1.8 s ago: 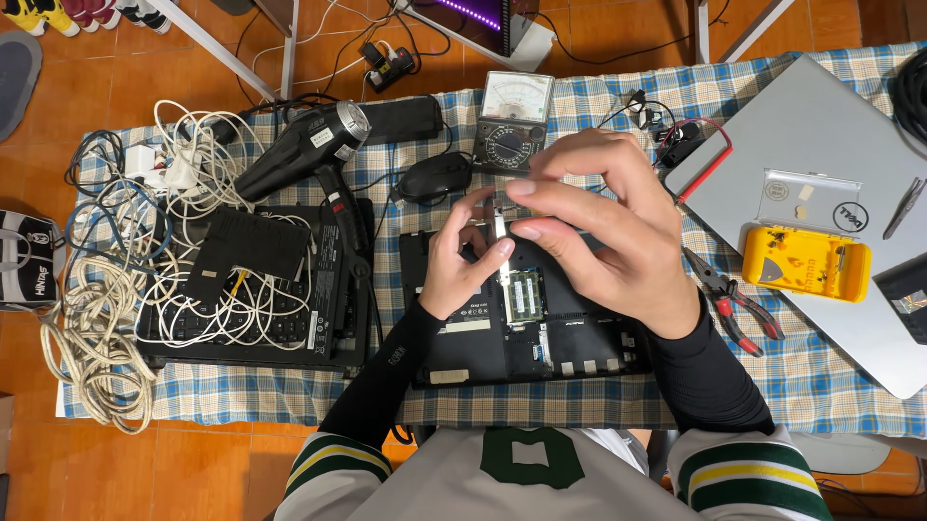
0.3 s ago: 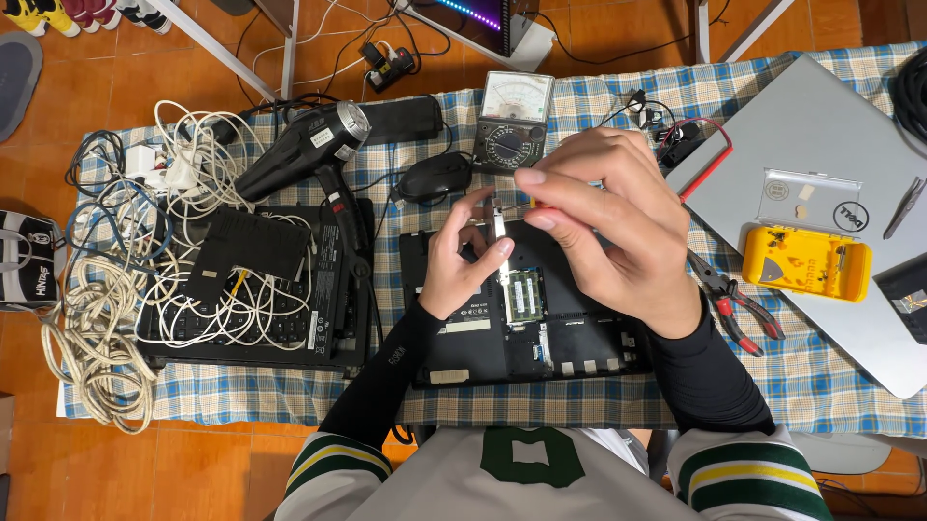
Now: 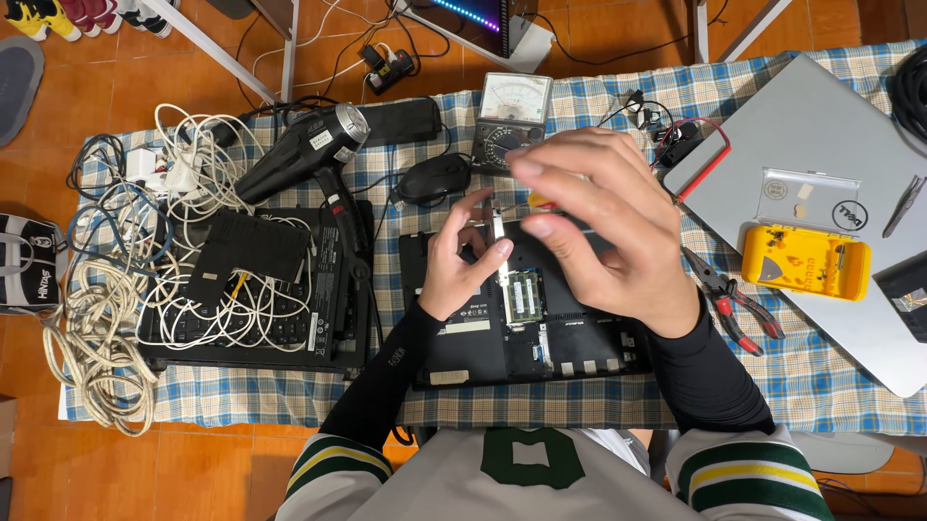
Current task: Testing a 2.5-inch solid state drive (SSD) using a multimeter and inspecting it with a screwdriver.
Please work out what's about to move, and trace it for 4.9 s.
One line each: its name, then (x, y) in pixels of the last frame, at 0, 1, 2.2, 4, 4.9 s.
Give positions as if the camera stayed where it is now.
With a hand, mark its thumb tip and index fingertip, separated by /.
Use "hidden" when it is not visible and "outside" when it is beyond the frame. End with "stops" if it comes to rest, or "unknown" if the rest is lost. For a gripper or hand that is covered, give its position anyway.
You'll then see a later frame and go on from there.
right hand: (525, 212)/(525, 165) (523, 216)/(531, 182) (531, 210)/(540, 175) (673, 298)/(680, 286) unknown

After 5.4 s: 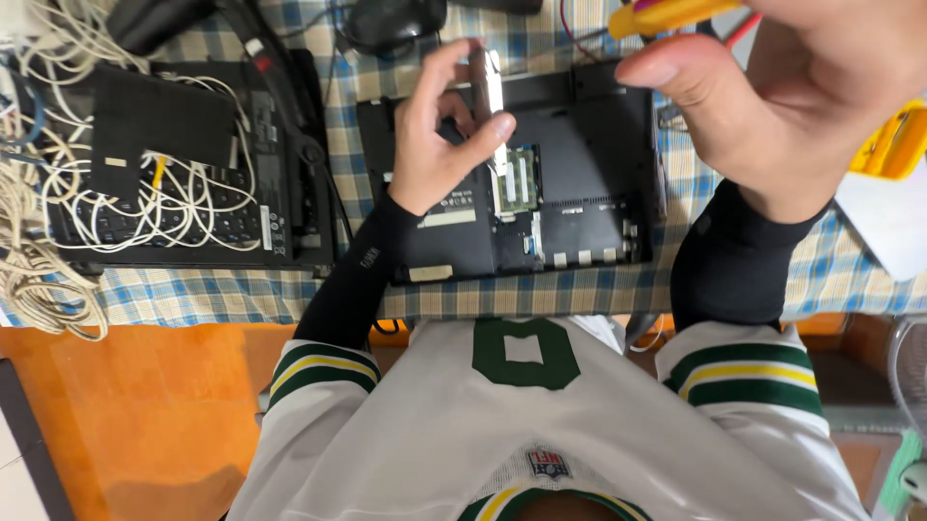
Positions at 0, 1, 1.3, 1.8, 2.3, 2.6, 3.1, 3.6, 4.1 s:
2.5-inch SSD in metal caddy: (490, 101) (485, 114) (475, 108) (491, 103) (499, 98) (507, 89) (511, 89) stops
left hand: (506, 121)/(469, 41) (492, 121)/(476, 60) (482, 115)/(470, 56) (491, 104)/(488, 45) (502, 83)/(500, 33) (507, 75)/(505, 24) (509, 76)/(506, 26) stops

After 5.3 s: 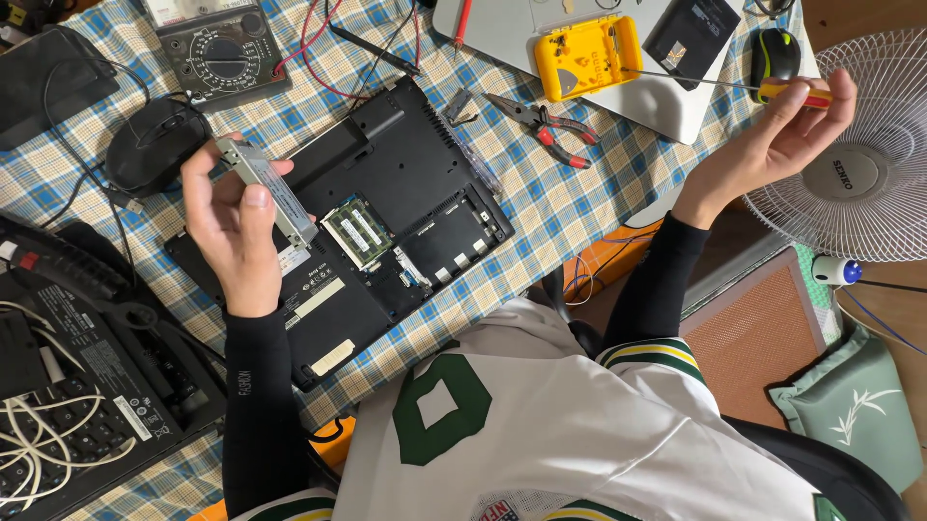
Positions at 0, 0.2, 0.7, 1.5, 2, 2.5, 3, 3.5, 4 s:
yellow and red screwdriver: (753, 87) (757, 86) (743, 68) (738, 79) (743, 85) (752, 90) (735, 79) (746, 87) (751, 88)
right hand: (803, 92)/(843, 74) (806, 92)/(844, 74) (791, 73)/(829, 54) (784, 84)/(820, 67) (791, 90)/(826, 71) (800, 91)/(834, 75) (780, 86)/(815, 68) (795, 90)/(828, 74) (800, 92)/(835, 76)

